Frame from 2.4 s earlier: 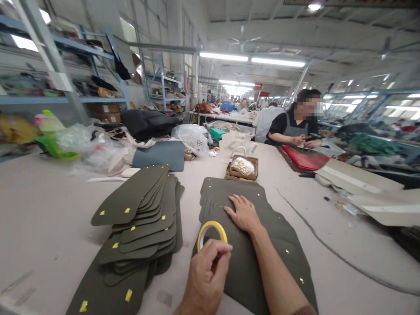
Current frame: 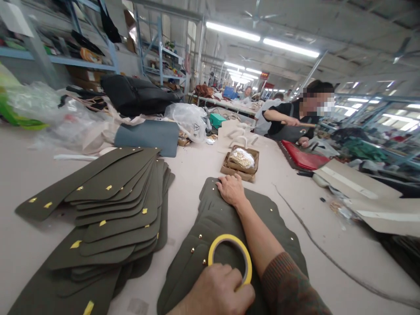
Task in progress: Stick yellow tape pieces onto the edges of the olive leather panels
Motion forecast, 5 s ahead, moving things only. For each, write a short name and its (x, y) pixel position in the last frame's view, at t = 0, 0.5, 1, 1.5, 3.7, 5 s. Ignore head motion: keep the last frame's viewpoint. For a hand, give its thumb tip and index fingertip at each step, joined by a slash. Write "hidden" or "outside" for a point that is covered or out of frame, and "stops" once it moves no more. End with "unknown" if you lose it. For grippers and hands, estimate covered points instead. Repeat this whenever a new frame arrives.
yellow tape roll: (230, 261) (232, 265) (230, 260) outside outside outside
left hand: (247, 292)/(241, 297) (242, 301)/(248, 303) (242, 294)/(248, 293) outside unknown
right hand: (216, 182)/(218, 179) (270, 214)/(268, 199) outside outside outside outside

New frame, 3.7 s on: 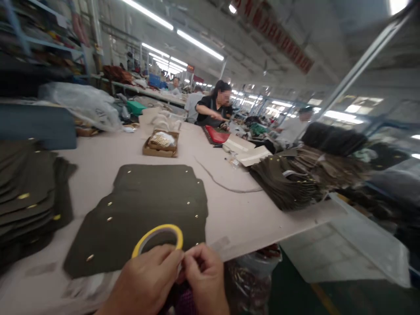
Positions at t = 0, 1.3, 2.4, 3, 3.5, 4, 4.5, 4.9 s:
yellow tape roll: (158, 245) (160, 231) (159, 231) (151, 241) (154, 237) (165, 224) stops
left hand: (178, 266)/(175, 277) (173, 249)/(173, 251) (172, 248)/(172, 250) (165, 256)/(173, 232) (172, 250)/(173, 256) (178, 240)/(177, 243) stops
right hand: (184, 260)/(182, 271) (196, 249)/(195, 245) (197, 249)/(195, 249) (180, 257)/(170, 249) (181, 248)/(177, 252) (197, 219)/(197, 221) (195, 218)/(196, 215) (199, 222)/(192, 222)

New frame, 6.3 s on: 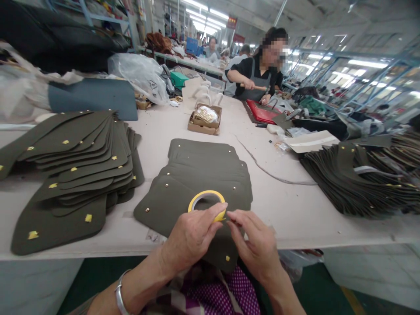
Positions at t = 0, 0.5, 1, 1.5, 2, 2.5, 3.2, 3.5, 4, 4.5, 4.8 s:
yellow tape roll: (207, 206) (204, 210) (203, 201) (203, 201) (203, 202) (202, 198) (203, 204) (216, 199) (208, 195) stops
olive leather panel: (231, 198) (231, 198) (231, 198) (231, 198) (231, 198) (229, 203) (229, 204) (229, 204) (229, 204) (229, 204) (232, 207)
left hand: (219, 224)/(226, 205) (220, 226)/(222, 233) (217, 220)/(216, 220) (217, 221)/(215, 221) (217, 222)/(215, 223) (214, 215)/(220, 214) (217, 219)/(222, 220) (227, 214)/(228, 219) (221, 213)/(220, 214) (221, 214)/(221, 215) (223, 211)/(222, 213)
right hand: (235, 225)/(228, 218) (230, 230)/(224, 231) (246, 214)/(244, 215) (239, 211)/(235, 208) (241, 214)/(234, 213) (241, 217)/(236, 217) (228, 221)/(222, 223) (236, 203)/(235, 208) (237, 194)/(235, 198) (239, 197)/(236, 198) (234, 193)/(235, 197)

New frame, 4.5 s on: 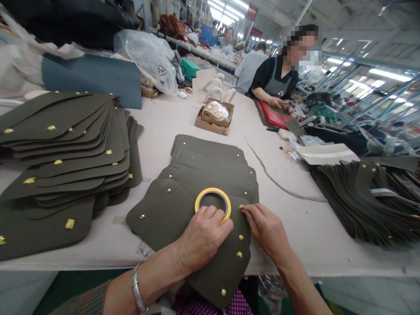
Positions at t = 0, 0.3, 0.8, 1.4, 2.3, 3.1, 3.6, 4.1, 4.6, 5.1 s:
yellow tape roll: (213, 206) (214, 207) (211, 196) (216, 200) (212, 214) (210, 203) (209, 204) (210, 200) (214, 203) (215, 207)
olive leather panel: (188, 240) (188, 240) (184, 238) (187, 260) (188, 257) stops
olive leather panel: (236, 220) (237, 223) (233, 225) (168, 230) (140, 207) stops
left hand: (225, 230)/(224, 231) (228, 227)/(226, 229) (226, 215)/(226, 214) (225, 220)/(232, 217) (226, 235)/(229, 239) (221, 226)/(220, 227) (221, 227)/(219, 228) (221, 221)/(221, 222) (224, 222)/(239, 207) (229, 227)/(230, 230)
right hand: (246, 212)/(242, 211) (241, 205)/(241, 210) (248, 227)/(249, 218) (239, 265)/(239, 258) (240, 242)/(232, 242) (245, 217)/(242, 219) (245, 215)/(244, 211) (242, 213)/(239, 213) (241, 226)/(234, 219) (240, 232)/(234, 234)

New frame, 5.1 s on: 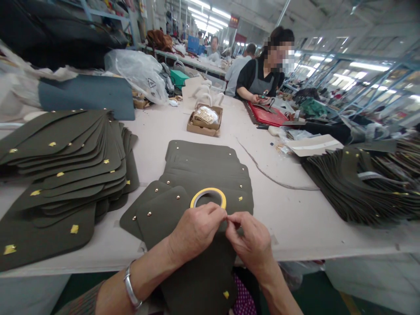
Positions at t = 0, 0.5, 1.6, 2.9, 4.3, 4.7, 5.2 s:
yellow tape roll: (208, 201) (211, 199) (213, 202) (219, 199) (213, 195) stops
olive leather panel: (234, 204) (234, 204) (237, 214) (229, 235) stops
left hand: (222, 218)/(224, 221) (225, 220)/(223, 222) (223, 221)/(223, 222) (227, 215)/(234, 206) (225, 214)/(225, 215) (225, 213)/(225, 215) (226, 205)/(234, 189)
right hand: (232, 221)/(227, 224) (249, 223)/(247, 226) (247, 233)/(241, 232) (237, 216)/(232, 219) (246, 192)/(245, 190) (241, 192)/(238, 194) (248, 193)/(245, 193)

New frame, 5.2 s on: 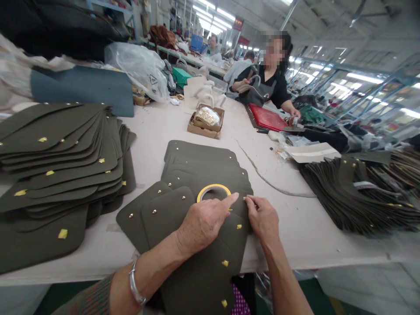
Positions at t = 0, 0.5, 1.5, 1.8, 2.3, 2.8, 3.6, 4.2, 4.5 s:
yellow tape roll: (214, 198) (218, 200) (221, 198) (220, 198) (219, 198) (219, 195) (226, 198) (223, 199) (229, 199)
olive leather panel: (240, 209) (240, 209) (240, 209) (240, 209) (240, 209) (244, 210) (252, 223) stops
left hand: (227, 212)/(236, 196) (230, 216)/(234, 207) (232, 215)/(232, 216) (229, 217)/(231, 217) (230, 217)/(230, 217) (232, 213)/(232, 214) (236, 213)/(246, 196) (235, 214)/(235, 218) (241, 213)/(238, 218)
right hand: (248, 200)/(246, 199) (238, 217)/(231, 217) (251, 220)/(250, 225) (248, 225)/(246, 229) (247, 222)/(244, 223) (250, 228)/(245, 228) (252, 218)/(246, 213) (246, 218)/(242, 221) (255, 210)/(254, 215)

